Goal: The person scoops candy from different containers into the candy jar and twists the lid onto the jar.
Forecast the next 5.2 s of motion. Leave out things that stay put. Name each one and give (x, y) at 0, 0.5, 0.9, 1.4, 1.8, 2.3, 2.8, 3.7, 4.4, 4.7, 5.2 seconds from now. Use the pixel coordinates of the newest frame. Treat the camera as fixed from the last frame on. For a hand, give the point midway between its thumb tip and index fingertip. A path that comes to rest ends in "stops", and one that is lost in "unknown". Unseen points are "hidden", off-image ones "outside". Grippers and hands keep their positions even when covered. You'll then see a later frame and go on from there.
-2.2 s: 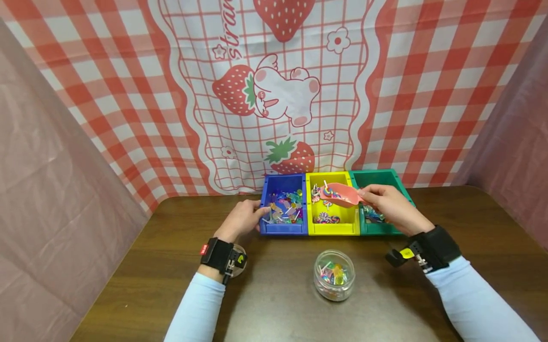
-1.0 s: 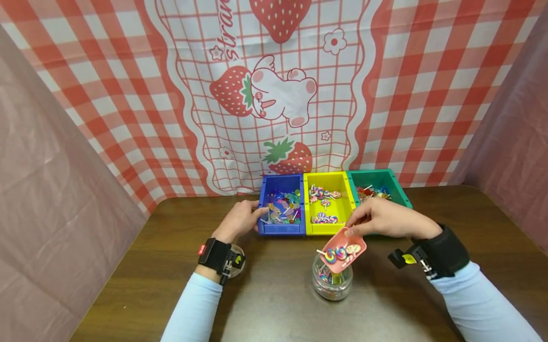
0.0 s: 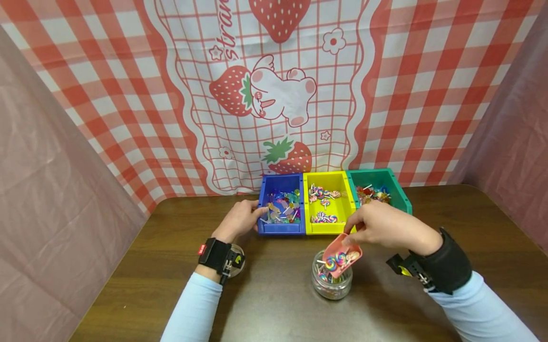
pink plastic scoop: (342, 254) (342, 258) (342, 261) (346, 258) (349, 252) (364, 224) (389, 189) (390, 200) (386, 204) stops
right hand: (347, 239) (346, 243) (346, 244) (348, 240) (352, 235) (374, 210) (404, 181) (400, 192) (396, 197) (391, 198) (389, 199)

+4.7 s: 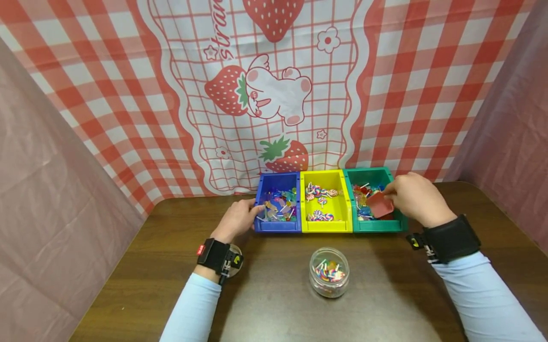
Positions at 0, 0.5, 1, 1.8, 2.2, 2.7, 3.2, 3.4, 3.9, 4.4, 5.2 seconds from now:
pink plastic scoop: (381, 204) (379, 204) (380, 206) (379, 204) (374, 199) (369, 196) (373, 195) (372, 196) (370, 197) (375, 197) (385, 188)
right hand: (388, 196) (385, 196) (388, 205) (390, 200) (387, 196) (382, 194) (386, 194) (384, 195) (382, 196) (393, 194) (406, 187)

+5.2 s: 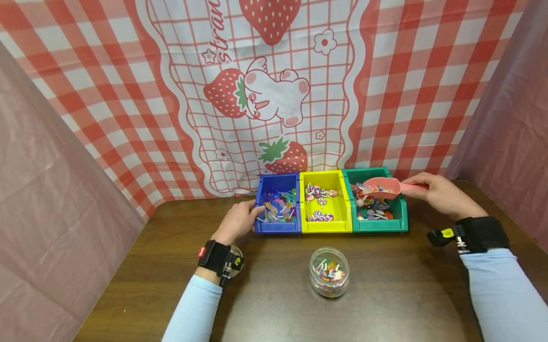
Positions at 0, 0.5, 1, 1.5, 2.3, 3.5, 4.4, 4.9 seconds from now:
pink plastic scoop: (384, 187) (377, 180) (373, 181) (369, 190) (345, 240) (342, 248) stops
right hand: (404, 187) (398, 181) (391, 182) (388, 189) (362, 228) (358, 237) stops

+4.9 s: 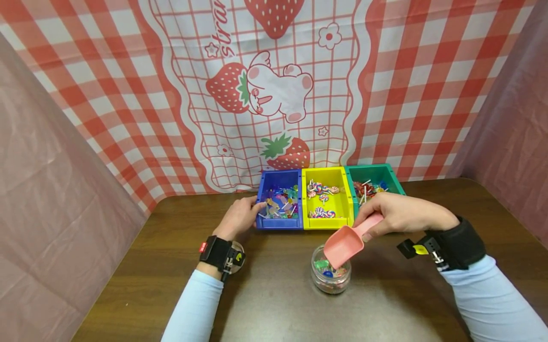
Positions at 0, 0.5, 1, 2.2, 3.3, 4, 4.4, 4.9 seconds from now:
pink plastic scoop: (345, 245) (348, 207) (379, 174) (387, 189) (372, 195) stops
right hand: (361, 235) (369, 202) (395, 172) (397, 185) (384, 191) (381, 191) (378, 189) (386, 187)

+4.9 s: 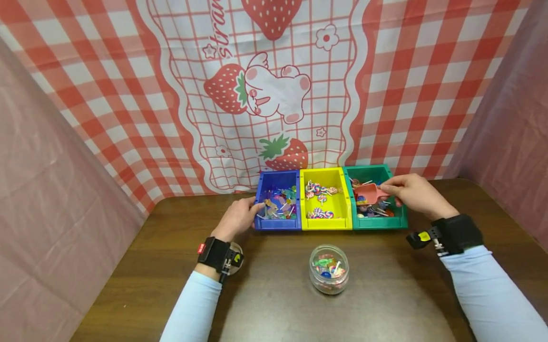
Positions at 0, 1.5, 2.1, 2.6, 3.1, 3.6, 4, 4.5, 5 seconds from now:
pink plastic scoop: (368, 193) (377, 186) (384, 175) (387, 168) (372, 186) (350, 226) (343, 243) (342, 243) (348, 180)
right hand: (384, 187) (401, 182) (410, 176) (410, 173) (397, 181) (369, 209) (361, 224) (360, 226) (367, 177)

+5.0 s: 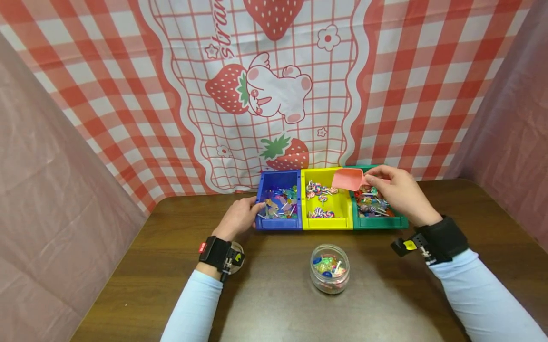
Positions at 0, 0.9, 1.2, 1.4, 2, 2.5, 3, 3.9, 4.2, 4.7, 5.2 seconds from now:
pink plastic scoop: (349, 180) (373, 185) (372, 193) (369, 193) (363, 190) (364, 192) (366, 198) (374, 188) (378, 188) (379, 183) (364, 201)
right hand: (368, 177) (388, 181) (385, 188) (383, 190) (369, 185) (375, 192) (381, 194) (394, 189) (398, 188) (400, 186) (382, 199)

